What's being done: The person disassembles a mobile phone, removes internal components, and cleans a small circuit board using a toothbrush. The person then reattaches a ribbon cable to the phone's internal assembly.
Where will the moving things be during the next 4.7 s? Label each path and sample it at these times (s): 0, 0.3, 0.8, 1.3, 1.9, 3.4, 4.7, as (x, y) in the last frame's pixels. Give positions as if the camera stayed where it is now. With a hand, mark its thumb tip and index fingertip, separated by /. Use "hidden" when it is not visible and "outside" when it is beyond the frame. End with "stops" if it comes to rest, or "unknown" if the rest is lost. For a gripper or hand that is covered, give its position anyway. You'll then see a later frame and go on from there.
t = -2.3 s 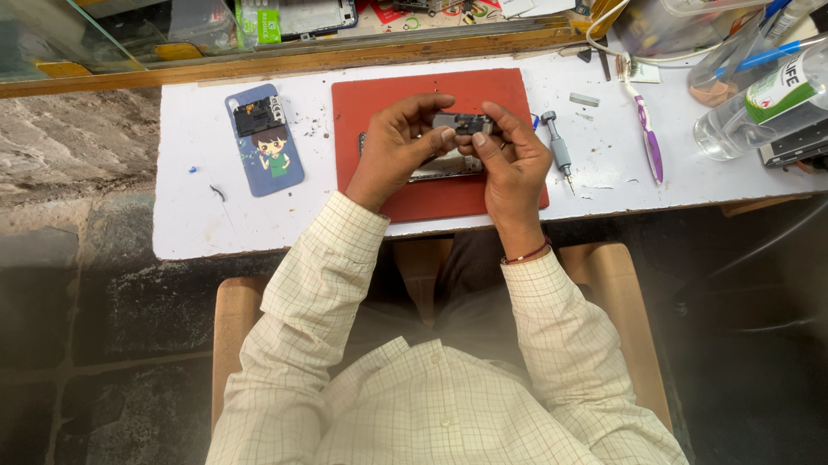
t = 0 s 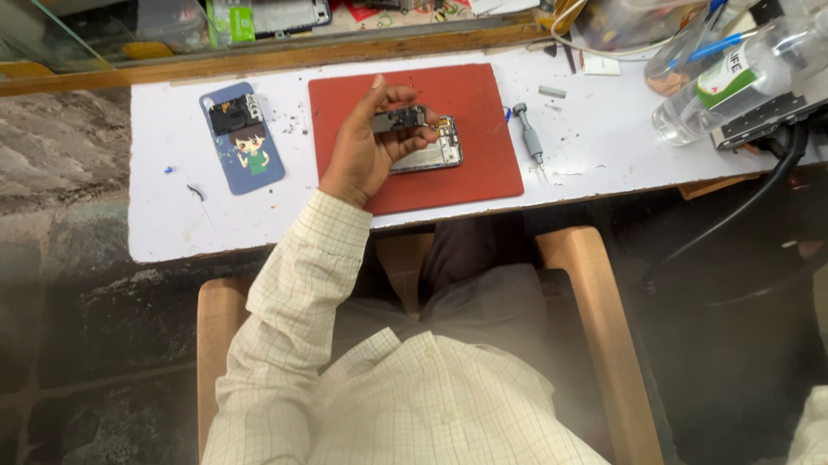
small black circuit board module: (399, 119) (402, 114) (405, 112) (402, 114) (394, 110) (383, 111) (388, 123)
purple and white toothbrush: hidden hidden (494, 316) (447, 155) (460, 139) (441, 159) (438, 179)
left hand: (375, 80)/(411, 97) (362, 73)/(432, 94) (356, 80)/(428, 90) (345, 84)/(426, 88) (332, 87)/(417, 87) (322, 85)/(401, 88) (327, 88)/(407, 99)
right hand: outside (689, 60)/(687, 67) (493, 284)/(479, 290) (463, 199)/(448, 158) (461, 192)/(437, 148) (444, 208)/(423, 168) (455, 214)/(441, 178)

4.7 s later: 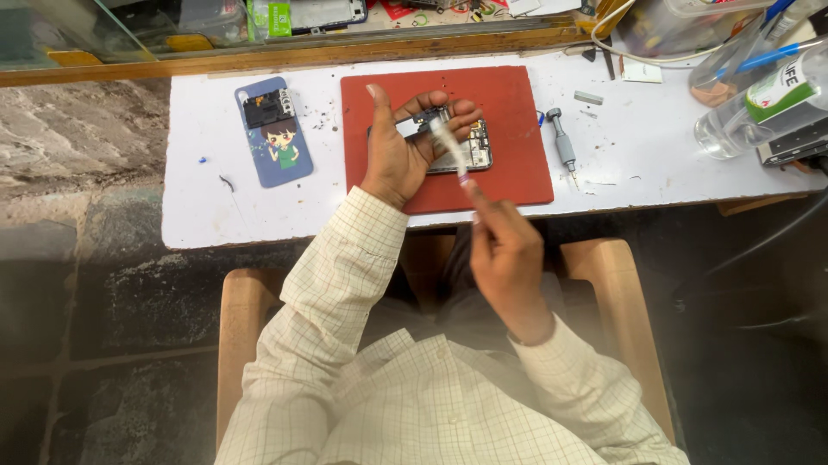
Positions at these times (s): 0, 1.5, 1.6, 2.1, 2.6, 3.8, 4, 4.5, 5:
small black circuit board module: (422, 123) (429, 112) (435, 113) (438, 115) (430, 112) (439, 108) (442, 107) (436, 108) (432, 111)
purple and white toothbrush: (466, 181) (476, 153) (469, 159) (481, 152) (495, 157) (469, 167) (460, 173) (458, 171) (485, 152)
left hand: (367, 86)/(442, 101) (374, 89)/(452, 85) (386, 88)/(455, 85) (392, 85)/(448, 90) (378, 88)/(424, 109) (383, 92)/(456, 91) (387, 92)/(458, 91) (382, 93)/(458, 87) (379, 93)/(458, 84)
right hand: (483, 215)/(473, 178) (474, 198)/(461, 154) (472, 201)/(462, 156) (486, 197)/(482, 156) (494, 196)/(496, 157) (473, 214)/(460, 172) (477, 213)/(464, 171) (479, 206)/(469, 165) (491, 192)/(486, 157)

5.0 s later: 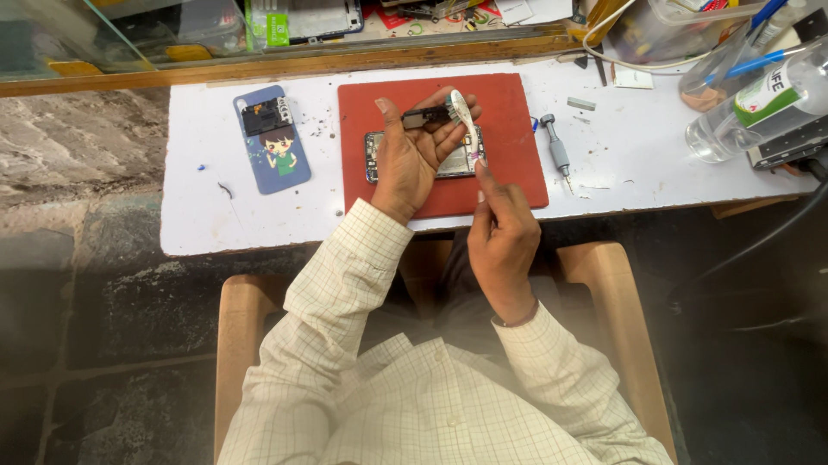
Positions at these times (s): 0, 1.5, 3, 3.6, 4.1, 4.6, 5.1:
small black circuit board module: (427, 116) (422, 111) (461, 122) (468, 124) (462, 121) (451, 116) (451, 117)
purple and white toothbrush: (479, 156) (454, 182) (499, 164) (494, 157) (487, 157) (484, 194) (503, 173)
left hand: (374, 99)/(452, 91) (372, 99)/(439, 84) (462, 130)/(465, 103) (474, 139)/(474, 105) (466, 135)/(468, 99) (444, 135)/(464, 101) (441, 111)/(451, 111)
right hand: (486, 196)/(480, 161) (471, 210)/(454, 179) (525, 196)/(502, 165) (513, 188)/(494, 154) (504, 197)/(488, 161) (503, 225)/(486, 193) (517, 206)/(501, 172)

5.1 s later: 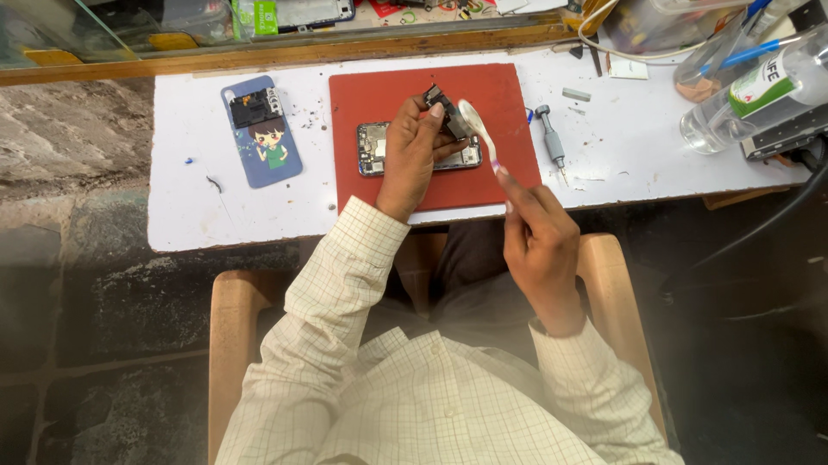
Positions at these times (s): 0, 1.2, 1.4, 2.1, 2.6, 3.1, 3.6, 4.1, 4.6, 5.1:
small black circuit board module: (446, 112) (267, 132) (266, 143) (232, 137) (256, 153) (268, 153) (264, 147) stops
purple and white toothbrush: (498, 169) (515, 175) (505, 177) (509, 181) (513, 178) (587, 159) (627, 113) (623, 112) (648, 118) (648, 118)
grey precision screwdriver: (552, 139) (552, 139) (552, 139) (552, 139) (552, 139) (552, 139) (552, 139) (552, 139) (536, 128) (632, 99)
left hand: (436, 106)/(446, 107) (257, 132)/(257, 125) (257, 138)/(254, 132) (245, 142)/(203, 116) (282, 151)/(260, 144) (288, 182)/(256, 149) (271, 188)/(245, 168) (270, 168)/(257, 167) (389, 181)/(357, 120) (388, 185)/(367, 117)
right hand: (512, 202)/(497, 168) (528, 206)/(528, 176) (520, 207)/(521, 179) (522, 211)/(522, 183) (526, 208)/(528, 179) (586, 193)/(599, 165) (626, 145)/(632, 120) (623, 132)/(626, 121) (531, 131)/(545, 101) (636, 95)/(640, 91)

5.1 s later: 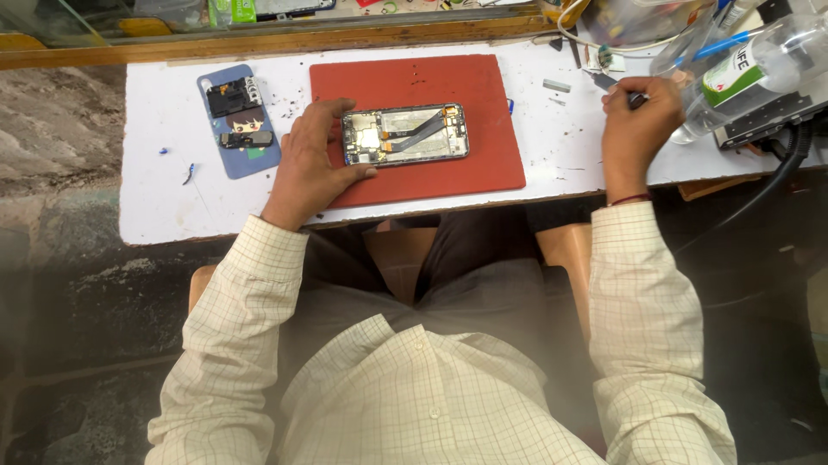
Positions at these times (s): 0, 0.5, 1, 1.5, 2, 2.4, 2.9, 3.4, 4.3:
left hand: (372, 176)/(350, 106) (378, 175)/(350, 95) (383, 173)/(351, 93) (386, 171)/(356, 100) (388, 167)/(352, 95) (392, 170)/(356, 98) (397, 174)/(364, 101) stops
right hand: (619, 85)/(623, 82) (563, 99)/(563, 89) (563, 173)/(559, 154) (572, 182)/(577, 181) (491, 102)/(495, 88) (480, 92)/(477, 89) (455, 102)/(452, 96) (452, 103)/(448, 98) (443, 107)/(440, 104)

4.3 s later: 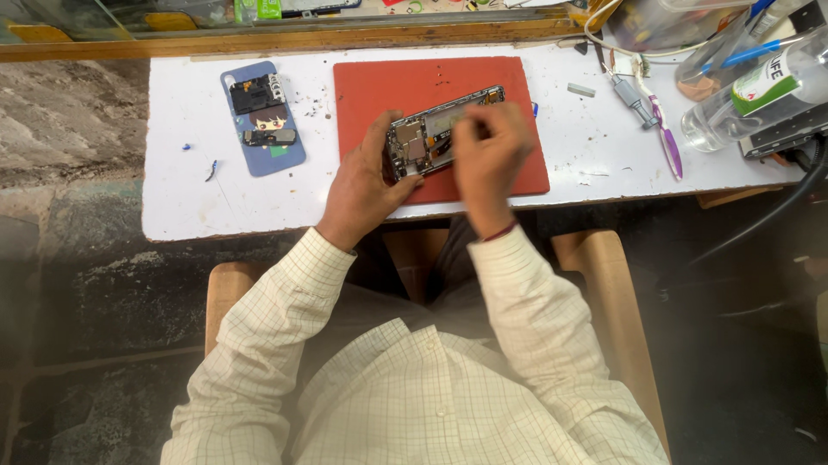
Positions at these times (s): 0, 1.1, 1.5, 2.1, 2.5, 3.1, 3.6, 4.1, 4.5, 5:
left hand: (421, 180)/(394, 109) (422, 182)/(398, 115) (423, 180)/(396, 114) (439, 152)/(402, 84) (485, 88)/(481, 86) (474, 89)/(461, 92) (471, 85)/(458, 88) (438, 61)/(426, 71) (348, 59)/(342, 78) (406, 117)/(415, 113)
right hand: (469, 114)/(467, 110) (495, 101)/(492, 95) (509, 98)/(506, 95) (507, 92)/(509, 91) (506, 95)/(510, 92) (503, 97)/(507, 95) stops

